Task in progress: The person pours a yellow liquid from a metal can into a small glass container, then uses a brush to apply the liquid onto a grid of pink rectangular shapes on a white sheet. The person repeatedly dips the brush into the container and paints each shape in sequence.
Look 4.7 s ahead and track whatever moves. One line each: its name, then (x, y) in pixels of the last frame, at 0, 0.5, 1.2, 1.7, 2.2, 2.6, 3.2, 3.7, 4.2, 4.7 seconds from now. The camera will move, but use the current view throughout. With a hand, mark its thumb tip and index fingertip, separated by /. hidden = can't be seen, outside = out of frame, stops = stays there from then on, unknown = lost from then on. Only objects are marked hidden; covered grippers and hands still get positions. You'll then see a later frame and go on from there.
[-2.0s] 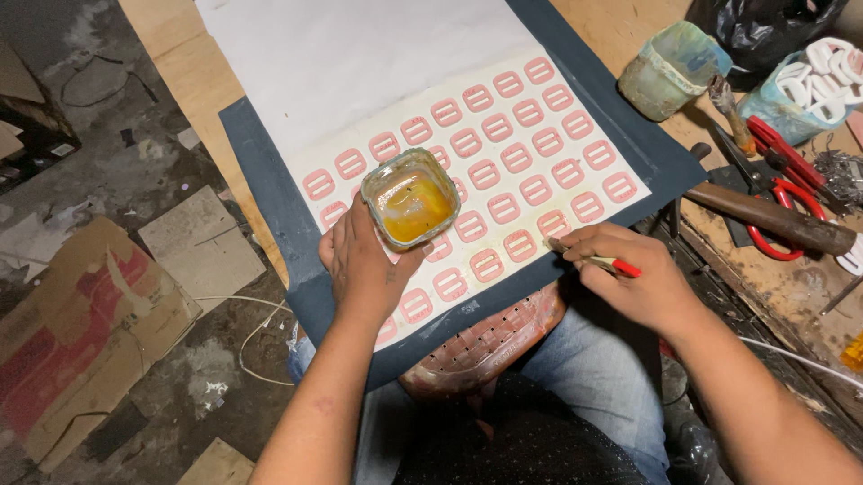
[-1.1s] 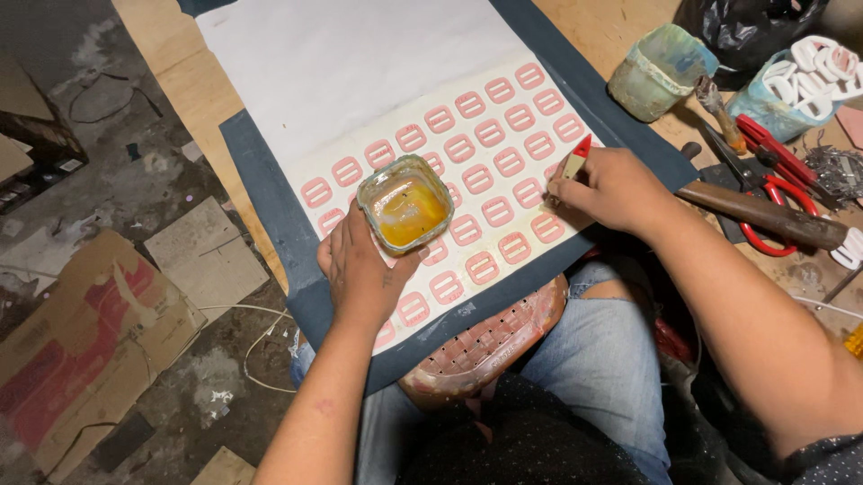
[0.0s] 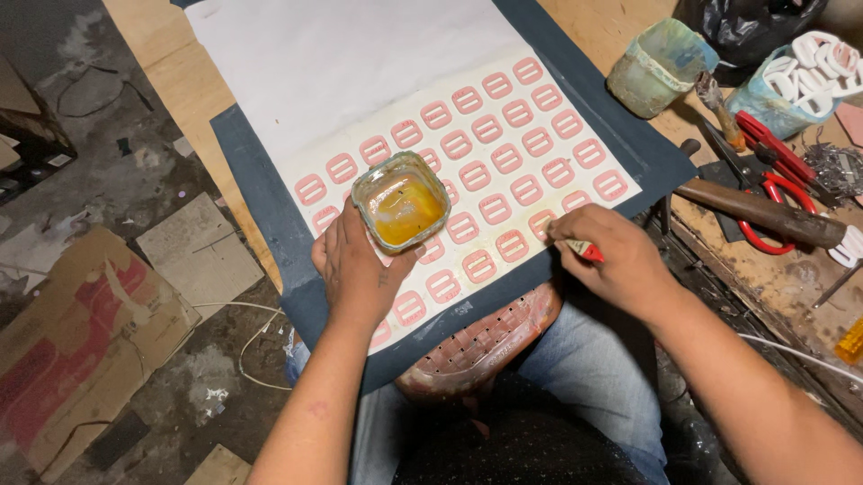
small wooden brush with red tip: (574, 245) (602, 216) (566, 231) (605, 206) (572, 184) (570, 237) (588, 187) (408, 185) (490, 213) (632, 190)
right hand: (557, 250)/(559, 238) (579, 225)/(574, 215) (556, 235)/(555, 222) (583, 210)/(585, 202) (557, 197)/(561, 197) (558, 250)/(548, 236) (564, 193)/(559, 189) (404, 199)/(405, 181) (485, 220)/(480, 220) (607, 199)/(612, 190)

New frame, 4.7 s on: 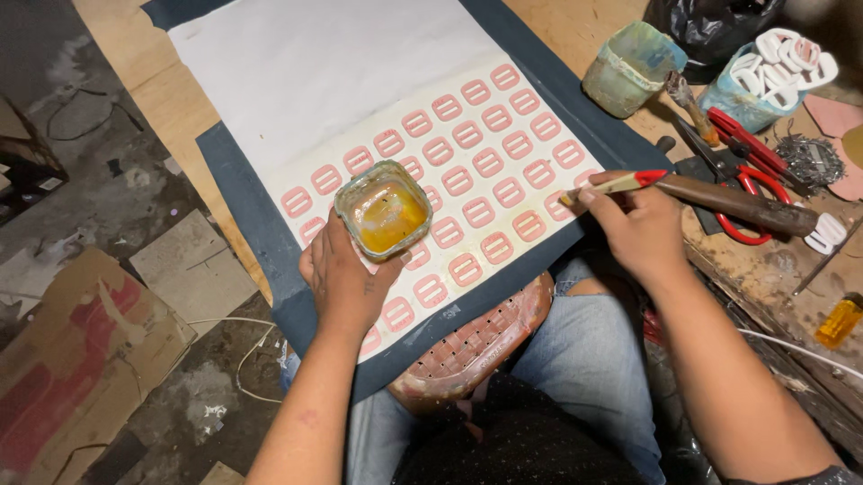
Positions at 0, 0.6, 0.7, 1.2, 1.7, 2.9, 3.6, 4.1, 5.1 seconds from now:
small wooden brush with red tip: (611, 187) (585, 159) (584, 153) (599, 149) (578, 150) (588, 191) (608, 194) (605, 196) (620, 179)
right hand: (588, 196)/(592, 187) (565, 172)/(577, 165) (563, 171)/(572, 164) (575, 172)/(588, 170) (562, 170)/(565, 162) (566, 201)/(562, 197) (579, 207)/(578, 204) (577, 203)/(572, 199) (592, 194)/(588, 191)

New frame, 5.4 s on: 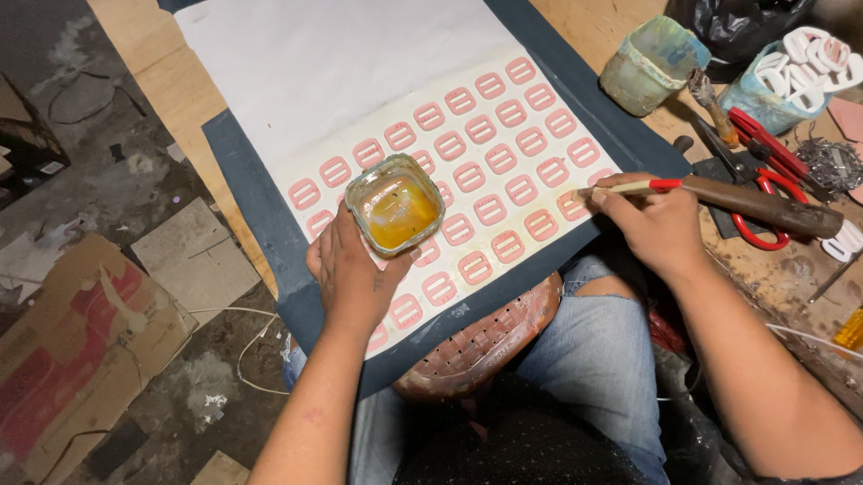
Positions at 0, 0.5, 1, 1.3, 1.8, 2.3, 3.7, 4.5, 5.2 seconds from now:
small wooden brush with red tip: (628, 189) (608, 213) (646, 191) (624, 214) (612, 212) (637, 183) (617, 233) (626, 177) (629, 170)
right hand: (601, 196)/(599, 190) (589, 216)/(586, 201) (616, 187)/(615, 179) (603, 217)/(603, 203) (594, 214)/(590, 205) (609, 192)/(615, 188) (596, 240)/(592, 228) (588, 182)/(589, 197) (605, 167)/(603, 187)

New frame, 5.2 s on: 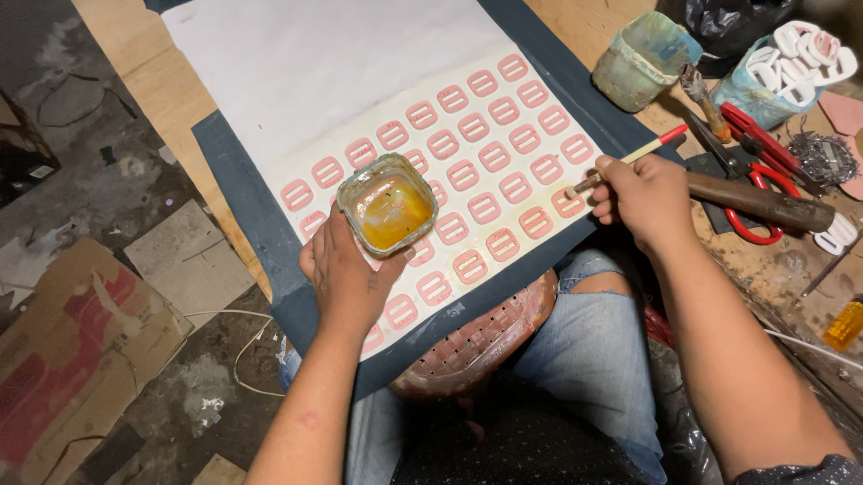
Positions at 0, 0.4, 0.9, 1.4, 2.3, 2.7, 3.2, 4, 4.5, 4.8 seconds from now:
small wooden brush with red tip: (627, 162) (606, 166) (597, 147) (640, 168) (602, 186) (612, 237) (630, 218) (414, 209) (638, 220) (623, 241)
right hand: (603, 159)/(601, 179) (582, 165)/(584, 183) (569, 151)/(590, 180) (614, 167)/(628, 193) (573, 195)/(571, 193) (597, 240)/(594, 226) (615, 219)/(612, 204) (415, 221)/(399, 204) (616, 219)/(627, 214) (605, 236)/(617, 229)

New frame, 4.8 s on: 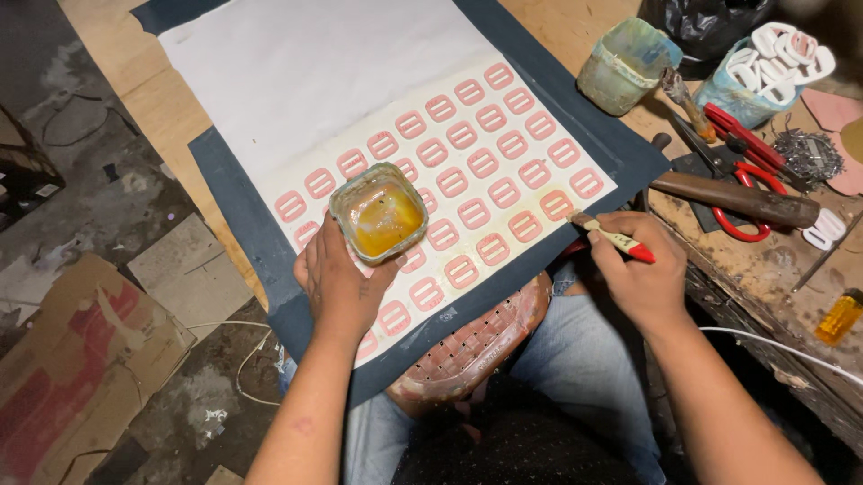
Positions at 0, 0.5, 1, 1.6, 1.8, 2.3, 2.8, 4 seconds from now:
small wooden brush with red tip: (612, 238) (602, 244) (575, 255) (620, 214) (615, 212) (579, 231) (604, 216) (588, 220)
right hand: (595, 235)/(606, 227) (591, 237)/(601, 230) (561, 256)/(563, 247) (601, 217)/(607, 207) (596, 218)/(603, 206) (568, 239)/(568, 218) (590, 220)/(591, 206) (577, 226)/(581, 211)

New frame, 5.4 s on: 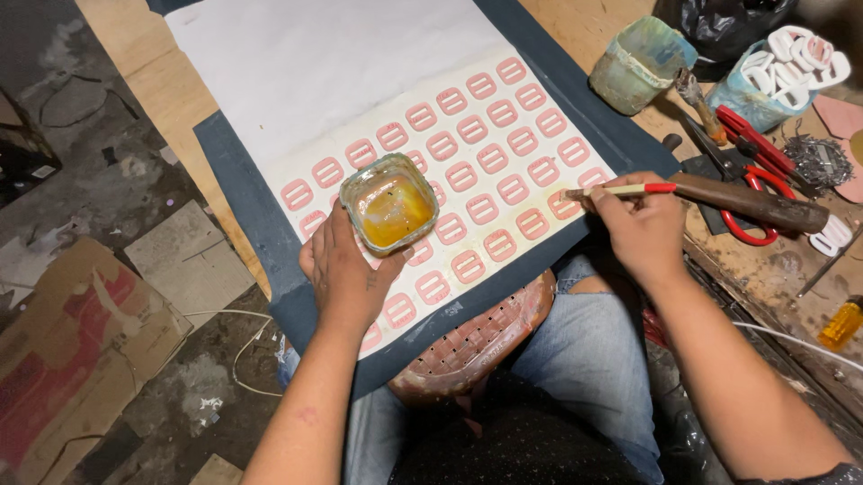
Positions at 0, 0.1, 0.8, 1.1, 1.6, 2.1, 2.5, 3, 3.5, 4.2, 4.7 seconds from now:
small wooden brush with red tip: (618, 191) (609, 198) (622, 204) (544, 187) (397, 194) (501, 198) (640, 174) (634, 164) (619, 174) (630, 172) (640, 139)
right hand: (599, 193)/(607, 195) (594, 197)/(604, 197) (602, 203)/(608, 203) (532, 195)/(526, 185) (391, 215)/(392, 193) (502, 190)/(496, 190) (626, 179)/(632, 171) (620, 166)/(629, 168) (608, 182)/(611, 177) (613, 181)/(617, 171) (614, 145)/(638, 147)

